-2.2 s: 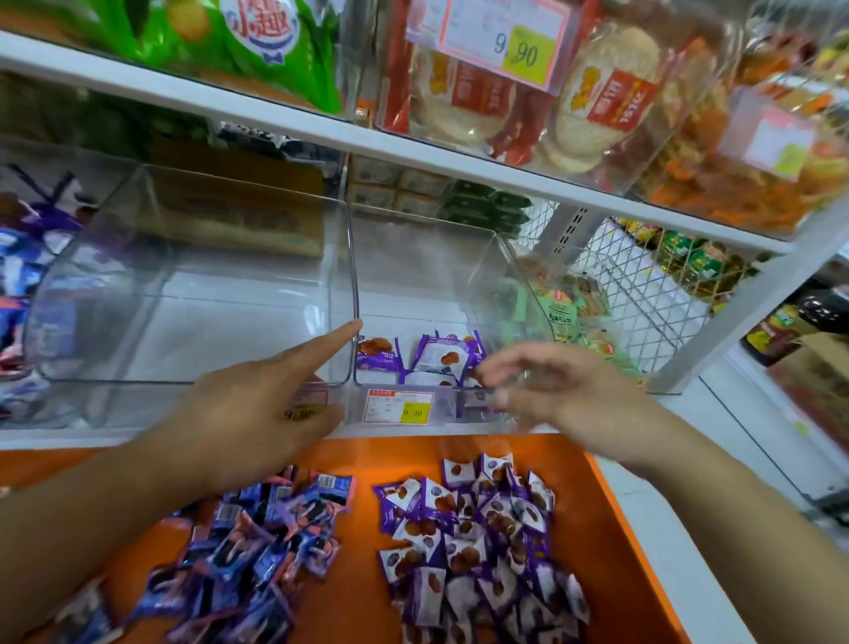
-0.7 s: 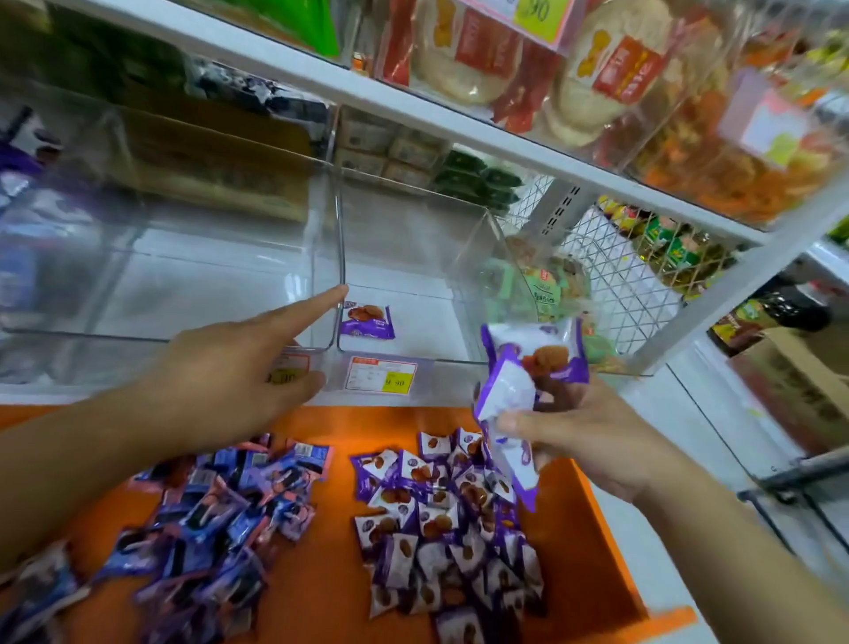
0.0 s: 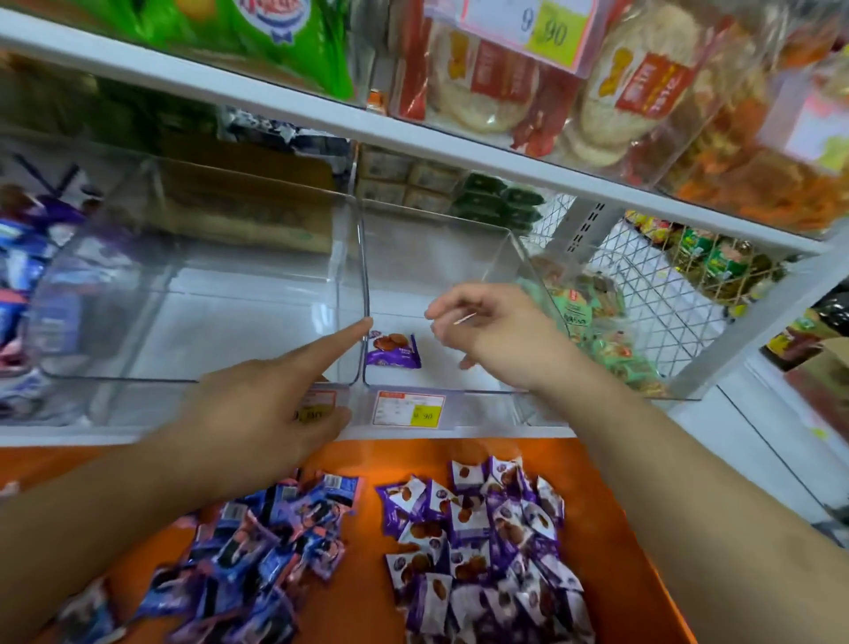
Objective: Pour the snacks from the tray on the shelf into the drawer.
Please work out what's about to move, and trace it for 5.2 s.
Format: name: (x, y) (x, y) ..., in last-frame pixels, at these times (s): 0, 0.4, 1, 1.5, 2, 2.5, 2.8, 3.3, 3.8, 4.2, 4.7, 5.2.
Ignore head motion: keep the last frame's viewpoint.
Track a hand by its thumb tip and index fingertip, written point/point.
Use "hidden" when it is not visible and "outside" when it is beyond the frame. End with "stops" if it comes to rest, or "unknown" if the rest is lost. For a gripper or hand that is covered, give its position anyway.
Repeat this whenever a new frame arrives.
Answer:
bunch of purple-white snack packets: hidden hidden hidden outside outside outside outside outside (447, 543) hidden hidden hidden
purple-white snack packet: hidden hidden hidden hidden hidden hidden hidden hidden hidden (31, 221) (31, 221) outside
left hand: (357, 407)/(369, 306) (347, 397)/(360, 300) (316, 438)/(331, 321) outside outside outside outside outside (41, 412)/(87, 346) (22, 388)/(65, 322) outside outside
right hand: (439, 333)/(428, 320) (410, 359)/(408, 336) (517, 506)/(514, 423) (0, 419)/outside outside outside outside outside (446, 571)/(435, 494) (385, 497)/(362, 450) (18, 325)/outside outside

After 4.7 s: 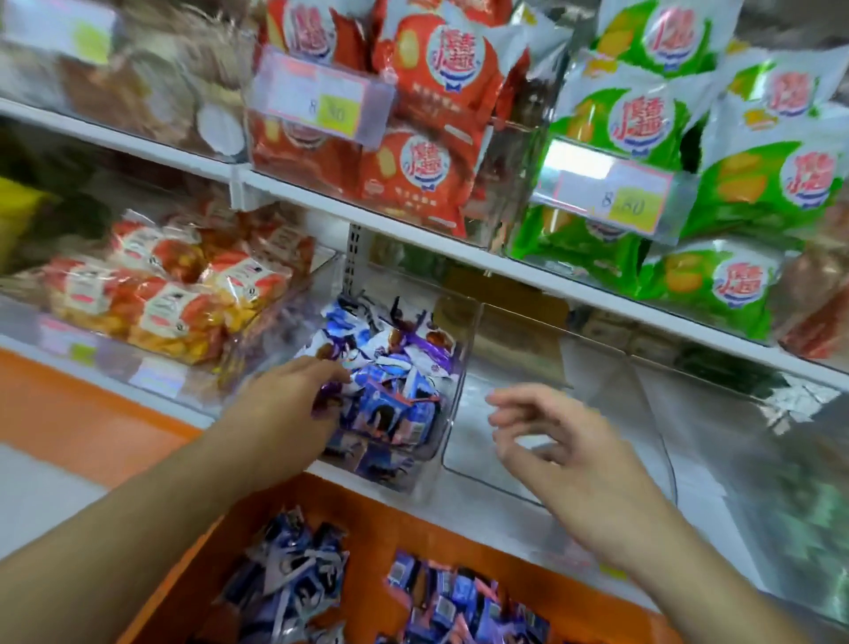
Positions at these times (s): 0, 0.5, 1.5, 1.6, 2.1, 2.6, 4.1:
purple-white snack packet: (432, 347) (419, 333) (393, 308) (392, 312) (471, 361) (687, 580) hidden
blue cookie packet: hidden hidden hidden hidden (366, 391) (559, 588) hidden
left hand: (338, 407)/(357, 372) (307, 397)/(317, 363) (313, 395)/(317, 368) (312, 395)/(317, 370) (375, 395)/(381, 359) (565, 634)/(559, 576) (332, 432)/(332, 369)
right hand: (498, 449)/(482, 414) (352, 339)/(382, 294) (399, 305)/(398, 308) (396, 306)/(399, 312) (475, 361)/(471, 361) (694, 610)/(709, 607) (496, 510)/(482, 464)

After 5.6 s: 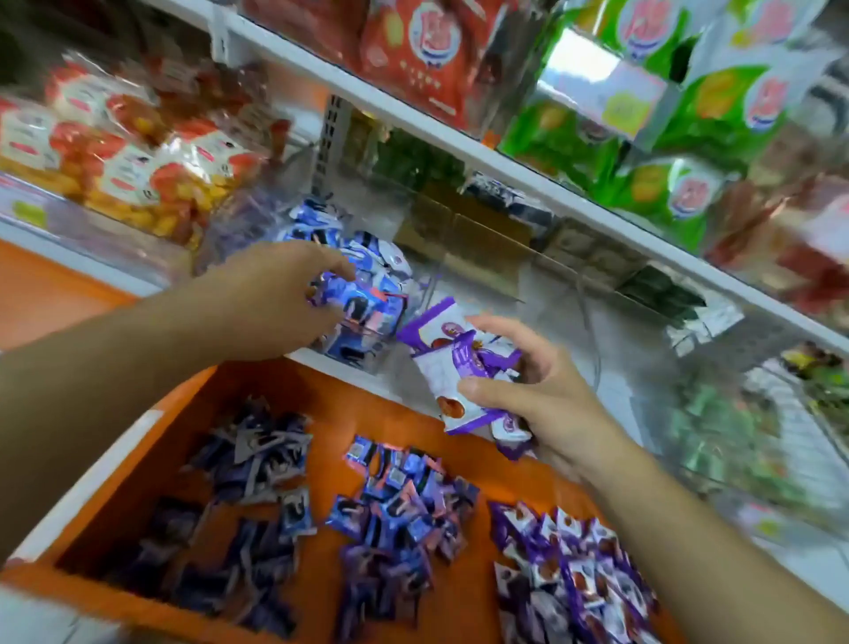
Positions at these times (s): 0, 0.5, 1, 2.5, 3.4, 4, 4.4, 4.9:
bunch of purple-white snack packets: (467, 373) (632, 553) hidden hidden hidden hidden hidden hidden
bunch of blue-white cookie packets: (316, 226) (316, 226) (316, 226) (289, 236) (334, 179) (338, 221) (305, 325) (250, 431)
left hand: (342, 304)/(361, 269) (473, 383)/(501, 350) (350, 324)/(358, 286) (261, 297)/(276, 239) (262, 299)/(282, 249) (315, 237)/(308, 172) (309, 283)/(301, 294) (211, 372)/(183, 373)
right hand: (457, 387)/(469, 325) (617, 573)/(605, 504) (536, 467)/(528, 429) (284, 260)/(305, 206) (335, 186)/(345, 163) (350, 232)/(346, 203) (343, 342)/(326, 315) (284, 405)/(276, 410)

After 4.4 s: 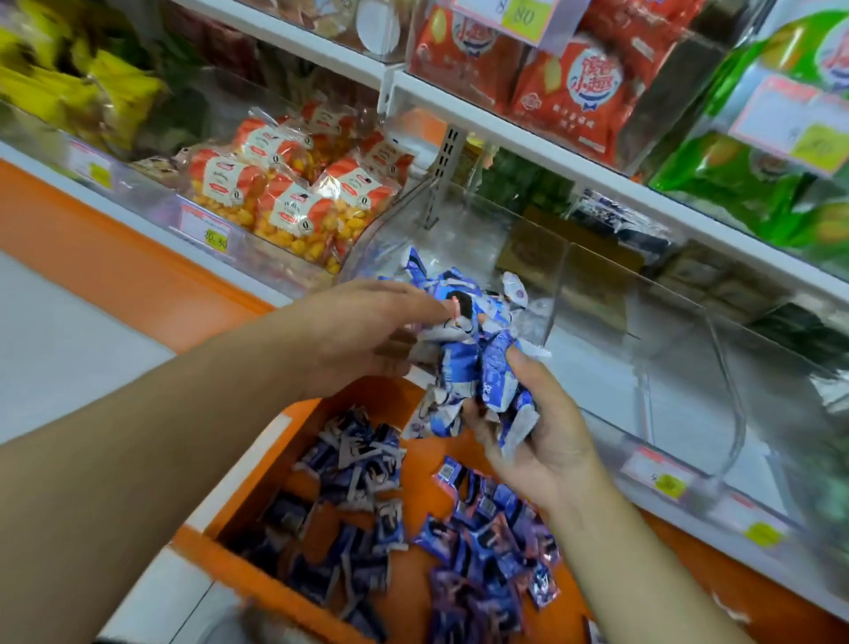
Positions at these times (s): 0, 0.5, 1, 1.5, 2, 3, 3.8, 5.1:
bunch of blue-white cookie packets: (472, 361) (379, 446) (343, 460) hidden hidden hidden hidden hidden
bunch of blue-pink cookie packets: (480, 334) (480, 334) (480, 334) (480, 334) (490, 336) (606, 499) (624, 533) hidden
left hand: (463, 317)/(452, 326) (352, 388)/(328, 385) (399, 337)/(402, 334) (471, 306)/(475, 276) (481, 343)/(485, 312) (600, 453)/(586, 425) (515, 339)/(509, 328) (522, 285)/(530, 270)
right hand: (510, 381)/(473, 348) (407, 424)/(397, 427) (440, 412)/(414, 421) (546, 317)/(544, 283) (548, 320)/(554, 279) (600, 542)/(616, 481) (633, 466)/(627, 403) (631, 480)/(627, 422)

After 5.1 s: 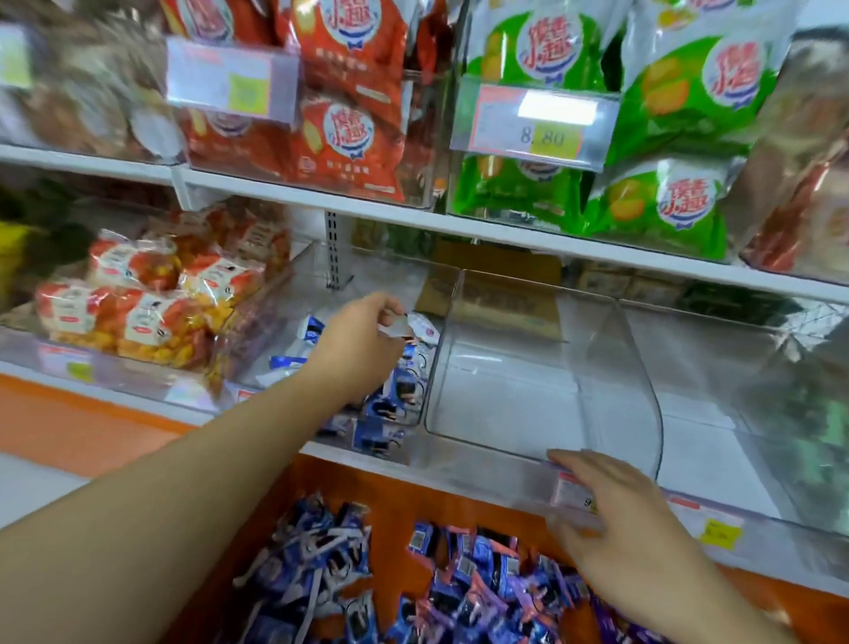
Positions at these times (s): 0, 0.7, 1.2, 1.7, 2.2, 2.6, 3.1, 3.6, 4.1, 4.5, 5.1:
purple-white snack packet: (423, 328) (397, 312) (590, 542) hidden hidden hidden hidden hidden hidden hidden hidden
bunch of blue-white cookie packets: hidden hidden (362, 358) (362, 358) (362, 358) (337, 351) (348, 348) (355, 351) (358, 333) (342, 312) (243, 586)
left hand: (399, 335)/(403, 318) (388, 317)/(386, 300) (567, 567)/(556, 524) (543, 521)/(553, 503) (286, 408)/(276, 364) (277, 417)/(273, 359) (281, 416)/(278, 362) (283, 418)/(278, 364) (284, 416)/(282, 367) (276, 420)/(281, 370) (253, 418)/(271, 376)
right hand: (547, 523)/(539, 452) (549, 530)/(533, 471) (557, 586)/(564, 488) (782, 641)/(761, 565) (449, 439)/(435, 374) (320, 378)/(345, 325) (323, 367)/(356, 323) (334, 386)/(357, 329) (365, 350)/(361, 330) (343, 327)/(349, 300) (216, 601)/(250, 520)

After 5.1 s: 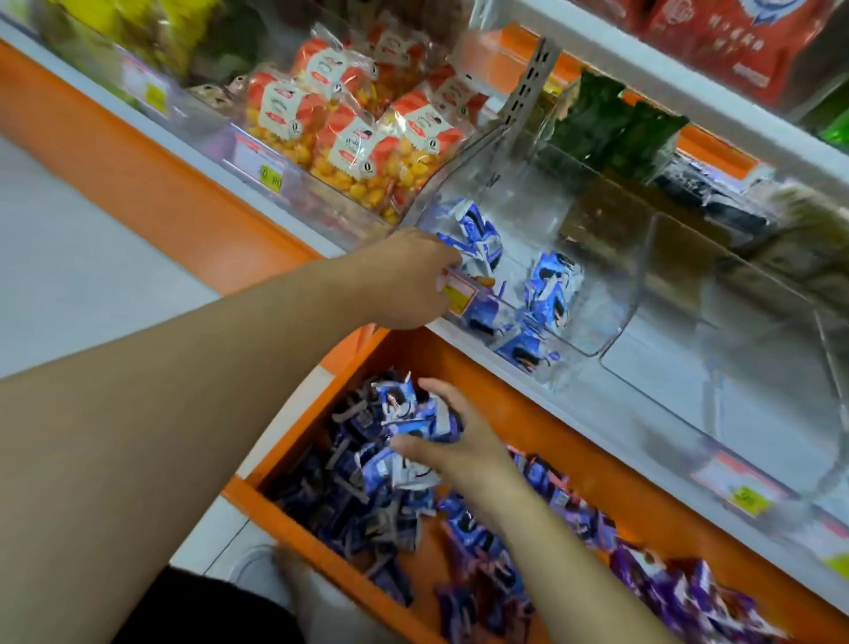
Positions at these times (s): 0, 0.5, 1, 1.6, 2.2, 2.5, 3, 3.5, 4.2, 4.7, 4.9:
bunch of blue-white cookie packets: (549, 288) (549, 288) (538, 291) (544, 298) (524, 369) (389, 439) hidden hidden hidden hidden hidden
purple-white snack packet: (483, 284) (483, 284) (483, 284) (483, 284) (483, 284) (483, 284) (479, 284) (649, 374) hidden hidden hidden
left hand: (444, 287)/(460, 253) (451, 288)/(468, 249) (452, 285)/(468, 237) (447, 289)/(468, 248) (436, 281)/(463, 248) (450, 280)/(467, 251) (451, 283)/(467, 248) (533, 321)/(560, 275) (628, 379)/(651, 339) (479, 305)/(506, 264) (467, 313)/(503, 265)
right hand: (387, 433)/(412, 378) (507, 351)/(483, 336) (533, 307)/(528, 246) (530, 314)/(529, 282) (515, 384)/(522, 330) (397, 448)/(398, 391) (470, 288)/(481, 300) (646, 404)/(651, 364) (767, 606)/(759, 568) (575, 262)/(563, 242) (486, 286)/(498, 287)

